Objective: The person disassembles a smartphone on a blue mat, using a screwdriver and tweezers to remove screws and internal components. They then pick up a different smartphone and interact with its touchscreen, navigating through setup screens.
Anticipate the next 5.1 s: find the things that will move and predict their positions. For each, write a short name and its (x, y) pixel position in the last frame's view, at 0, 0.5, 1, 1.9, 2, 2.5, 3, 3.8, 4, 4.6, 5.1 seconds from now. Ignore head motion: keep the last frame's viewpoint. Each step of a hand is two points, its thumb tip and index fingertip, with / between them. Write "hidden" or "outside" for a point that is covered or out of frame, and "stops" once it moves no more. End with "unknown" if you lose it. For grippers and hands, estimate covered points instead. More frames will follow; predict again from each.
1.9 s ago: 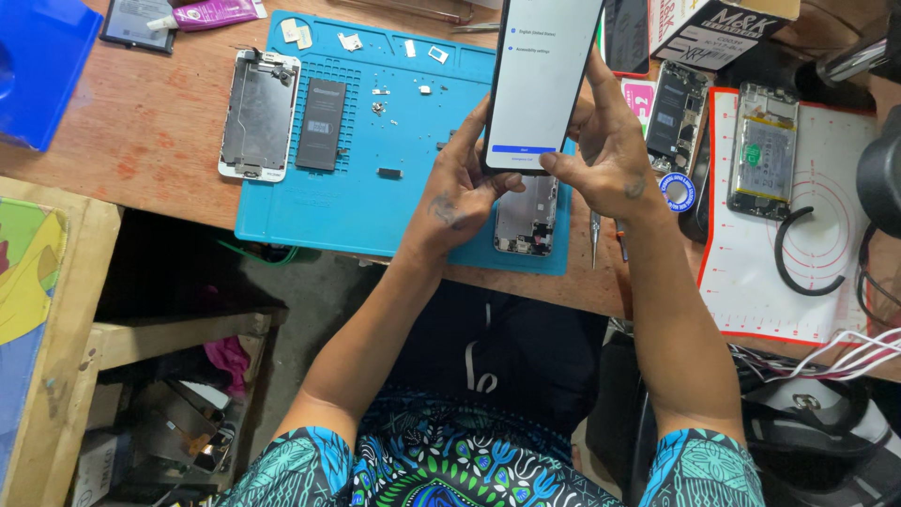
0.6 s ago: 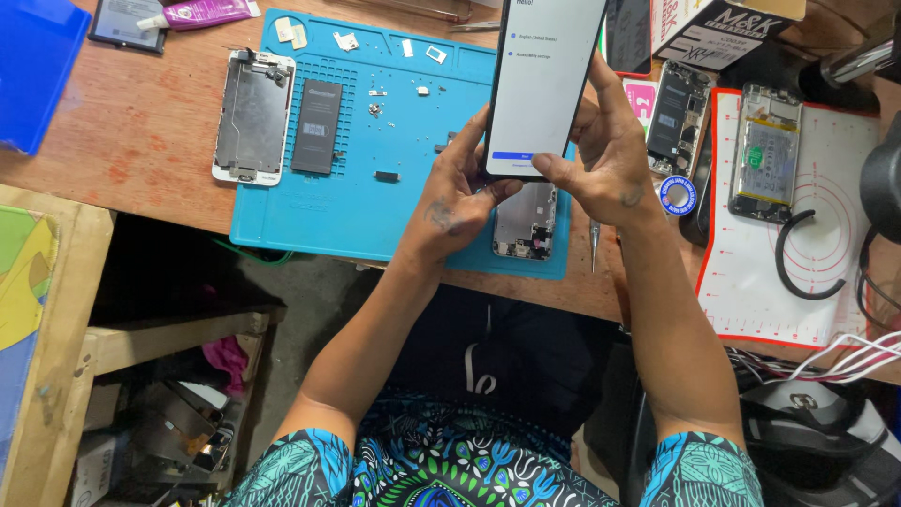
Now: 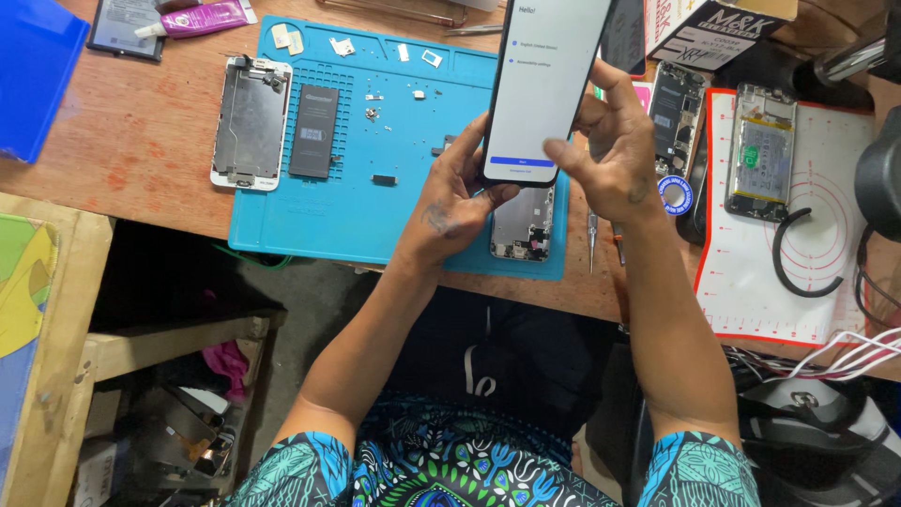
left hand: (518, 194)/(508, 105) (516, 196)/(509, 106) (509, 194)/(508, 105) (516, 191)/(507, 104) (515, 191)/(508, 104) (501, 204)/(512, 108) (516, 193)/(508, 105) stops
right hand: (553, 138)/(576, 64) (589, 99)/(577, 69) (564, 147)/(580, 59) (559, 137)/(574, 66) (557, 138)/(574, 62) (553, 114)/(571, 73) (554, 148)/(575, 59) (541, 161)/(574, 51) (544, 162)/(575, 52) (554, 126)/(579, 52) (548, 141)/(586, 52)

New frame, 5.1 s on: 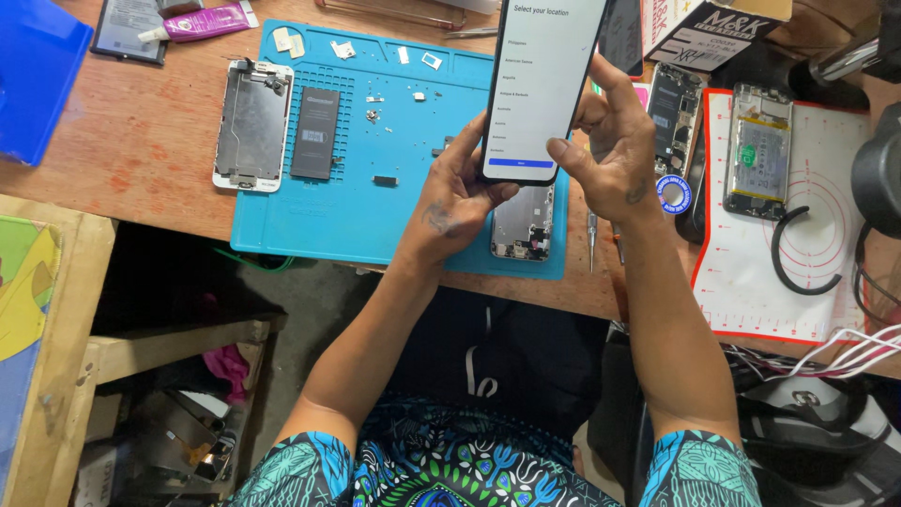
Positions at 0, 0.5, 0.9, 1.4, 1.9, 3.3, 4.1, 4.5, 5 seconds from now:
dark blue dual-camera smartphone: (539, 82) (536, 81) (539, 80) (540, 73) (561, 80) (565, 83) (555, 70) (619, 65) (606, 71)
left hand: (512, 191)/(505, 102) (507, 193)/(504, 102) (518, 187)/(506, 105) (523, 180)/(509, 95) (531, 191)/(529, 101) (532, 191)/(531, 101) (530, 187)/(524, 98) (521, 183)/(514, 133) (535, 186)/(539, 157)
right hand: (547, 142)/(584, 53) (534, 163)/(583, 54) (555, 126)/(633, 36) (287, 409)/(286, 380) (338, 391)/(316, 345) (326, 376)/(321, 345) (524, 140)/(567, 44) (686, 90)/(570, 57) (668, 84)/(559, 67)

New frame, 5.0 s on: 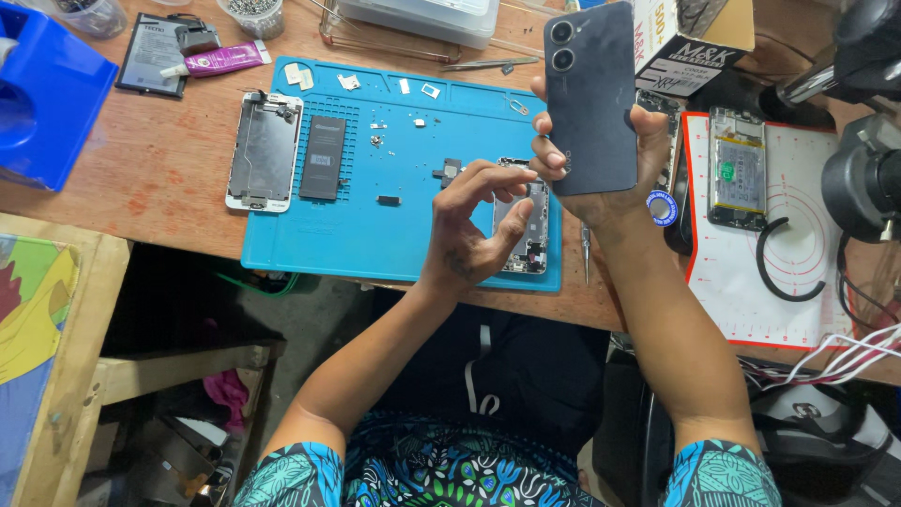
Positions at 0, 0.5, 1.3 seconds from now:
dark blue dual-camera smartphone: (591, 99) (590, 110) (578, 119)
left hand: (530, 205)/(533, 178) (551, 203)/(530, 185) (541, 204)/(534, 207)
right hand: (649, 109)/(547, 96) (624, 128)/(550, 78) (578, 152)/(547, 97)

